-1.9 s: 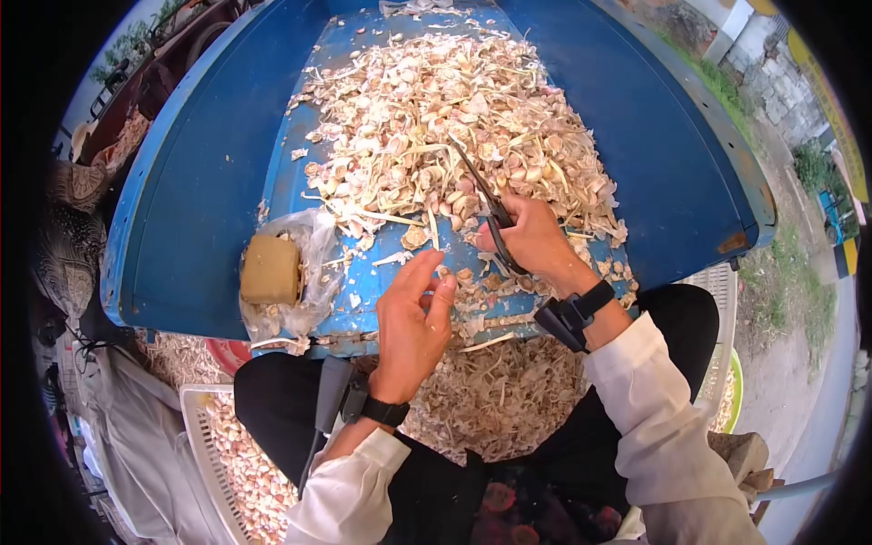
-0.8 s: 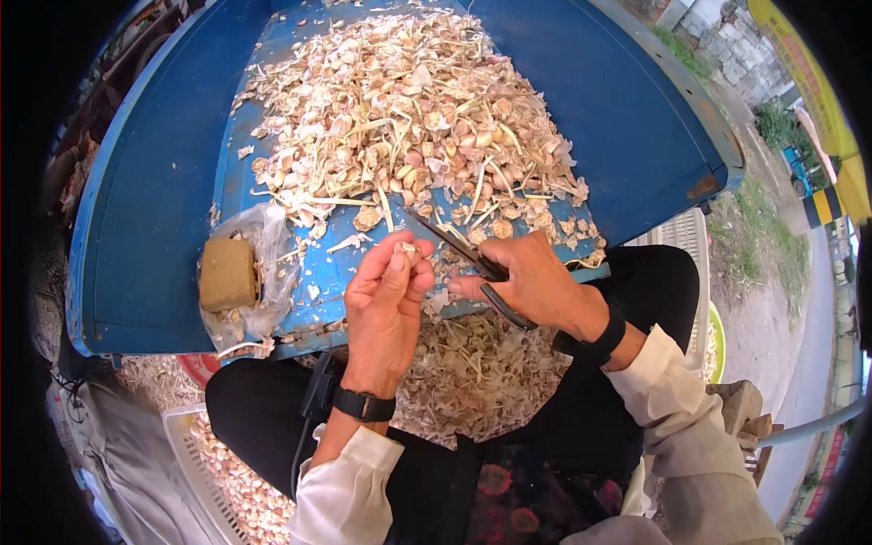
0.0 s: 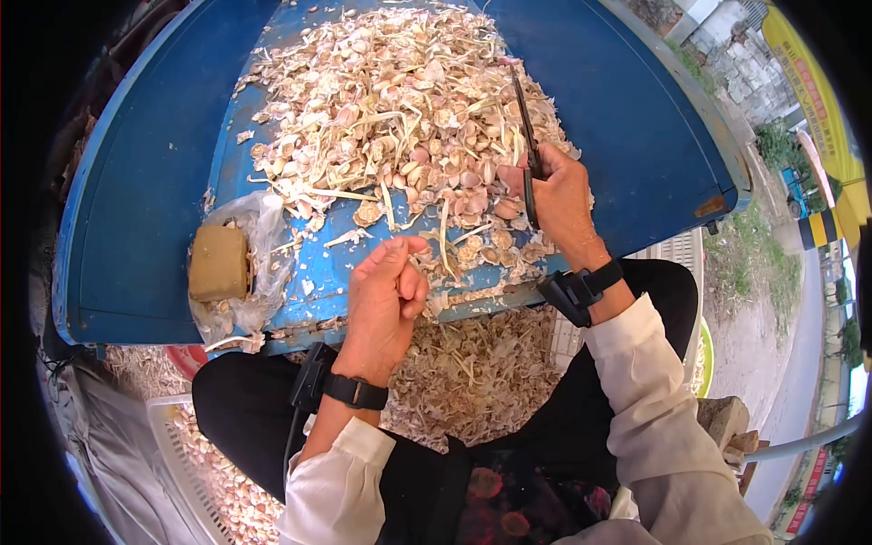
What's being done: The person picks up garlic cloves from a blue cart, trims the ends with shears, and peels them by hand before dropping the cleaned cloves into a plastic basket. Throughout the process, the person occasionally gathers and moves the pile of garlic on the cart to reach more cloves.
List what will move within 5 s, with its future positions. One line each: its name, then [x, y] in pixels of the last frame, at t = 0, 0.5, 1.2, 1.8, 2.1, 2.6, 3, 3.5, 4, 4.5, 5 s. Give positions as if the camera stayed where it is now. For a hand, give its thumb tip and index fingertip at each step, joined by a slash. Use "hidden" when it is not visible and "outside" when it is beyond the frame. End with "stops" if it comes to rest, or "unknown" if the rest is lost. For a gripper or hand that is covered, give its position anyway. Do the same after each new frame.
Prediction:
black-handled metal shears: [530, 153] [497, 179] [486, 268] [437, 194] [437, 182] [425, 169] [416, 186] [383, 228] [341, 253] [325, 254] [443, 172]
handful of garlic cloves: hidden hidden [411, 254] [400, 299] [402, 274] [392, 251] [384, 232] [374, 264] [381, 270] [388, 276] [395, 282]
left hand: [403, 240]/[422, 246] [432, 242]/[438, 237] [416, 261]/[427, 241] [382, 248]/[401, 249] [379, 235]/[410, 233] [402, 232]/[421, 228] [391, 241]/[403, 232] [336, 251]/[369, 225] [314, 259]/[357, 226] [337, 259]/[352, 252] [368, 232]/[399, 239]
right hand: [505, 178]/[528, 176] [485, 206]/[502, 205] [483, 312]/[531, 275] [463, 204]/[470, 201] [435, 208]/[454, 197] [412, 209]/[431, 207] [389, 222]/[402, 219] [382, 265]/[408, 253] [358, 278]/[372, 259] [352, 279]/[370, 263] [462, 190]/[474, 179]

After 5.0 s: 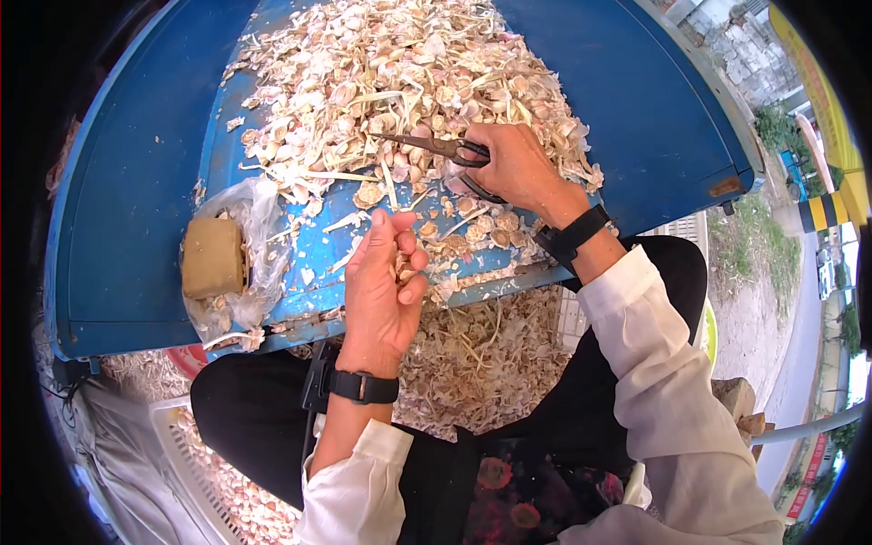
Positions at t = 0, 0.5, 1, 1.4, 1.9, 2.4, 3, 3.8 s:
black-handled metal shears: [448, 149] [456, 185] [466, 262] [426, 154] [392, 136] [461, 167] [416, 172] [488, 155]
handful of garlic cloves: [402, 267] [376, 235] [392, 247] [383, 266] [377, 263] [403, 261] [369, 244] hidden
left hand: [371, 214]/[405, 221] [375, 214]/[387, 195] [394, 245]/[411, 213] [355, 221]/[375, 229] [353, 217]/[375, 212] [388, 218]/[400, 209] [384, 225]/[387, 212] [187, 480]/[193, 475]
right hand: [469, 167]/[482, 156] [452, 231]/[489, 203] [459, 304]/[504, 291] [452, 175]/[467, 166] [417, 160]/[427, 154] [478, 185]/[495, 177] [398, 219]/[411, 208] [483, 176]/[503, 179]

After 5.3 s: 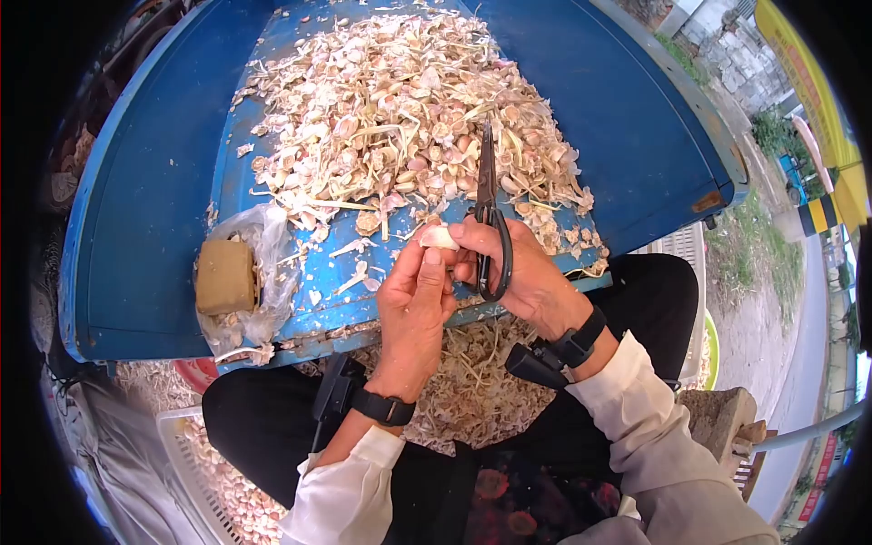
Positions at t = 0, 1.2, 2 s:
black-handled metal shears: [486, 211] [488, 175] [497, 266]
pale garlic clove: [437, 237] [441, 256] [426, 292]
left hand: [432, 250]/[438, 230] [448, 259]/[447, 246] [423, 257]/[432, 240]
right hand: [458, 225]/[454, 234] [512, 192]/[522, 185] [491, 310]/[529, 271]

